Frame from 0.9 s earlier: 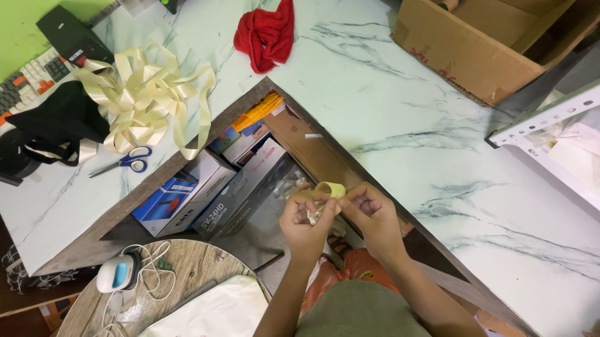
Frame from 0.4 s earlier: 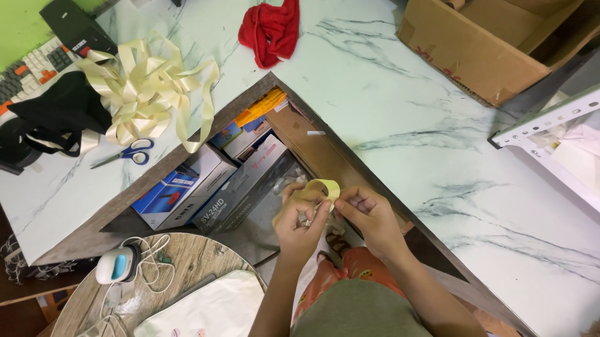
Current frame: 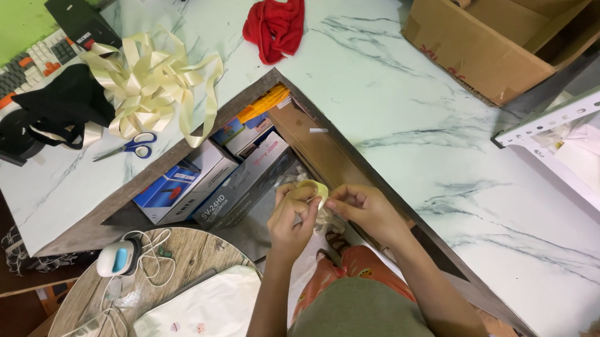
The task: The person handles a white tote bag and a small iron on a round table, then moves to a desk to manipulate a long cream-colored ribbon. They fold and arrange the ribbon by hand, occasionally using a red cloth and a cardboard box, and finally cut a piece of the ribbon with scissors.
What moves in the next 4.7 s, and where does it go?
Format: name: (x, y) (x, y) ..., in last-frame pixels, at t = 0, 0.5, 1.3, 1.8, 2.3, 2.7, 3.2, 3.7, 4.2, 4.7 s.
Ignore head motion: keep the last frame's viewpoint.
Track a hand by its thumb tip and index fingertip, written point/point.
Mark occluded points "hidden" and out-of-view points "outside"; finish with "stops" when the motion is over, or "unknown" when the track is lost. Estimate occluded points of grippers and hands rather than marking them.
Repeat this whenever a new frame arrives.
small roll of cream ribbon: (312, 192) (290, 188) (311, 193) (317, 193) (310, 186) (298, 191) (288, 194) (254, 160) (210, 70) outside
left hand: (320, 197)/(305, 213) (291, 191)/(274, 211) (308, 202)/(291, 216) (315, 200)/(301, 215) (305, 196)/(296, 193) (290, 201)/(282, 191) (272, 199)/(270, 198) (239, 164)/(234, 164) (205, 73)/(200, 70) outside
right hand: (331, 205)/(330, 206) (331, 201)/(318, 192) (323, 200)/(315, 203) (329, 196)/(322, 200) (324, 196)/(315, 193) (309, 200)/(303, 197) (295, 202)/(292, 198) (263, 167)/(261, 163) (219, 77)/(215, 75) outside

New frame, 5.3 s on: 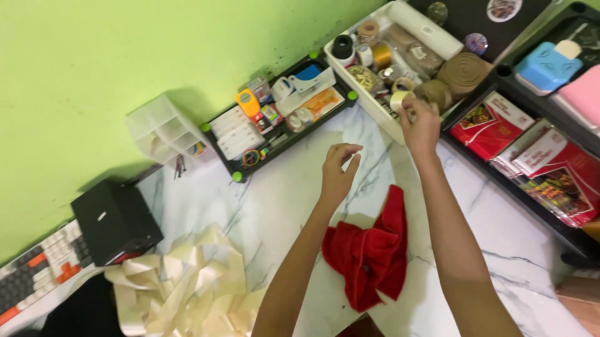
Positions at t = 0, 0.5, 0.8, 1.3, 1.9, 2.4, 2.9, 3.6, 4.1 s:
small roll of cream ribbon: (400, 100) (382, 83) (393, 100) (393, 100) hidden hidden hidden hidden hidden
left hand: (358, 156)/(360, 148) (370, 154)/(374, 149) (357, 157)/(361, 152) (239, 295)/(228, 280) outside outside outside outside outside
right hand: (400, 109)/(405, 104) (380, 91)/(380, 84) (382, 118)/(382, 106) (239, 299)/(226, 289) outside outside outside outside outside

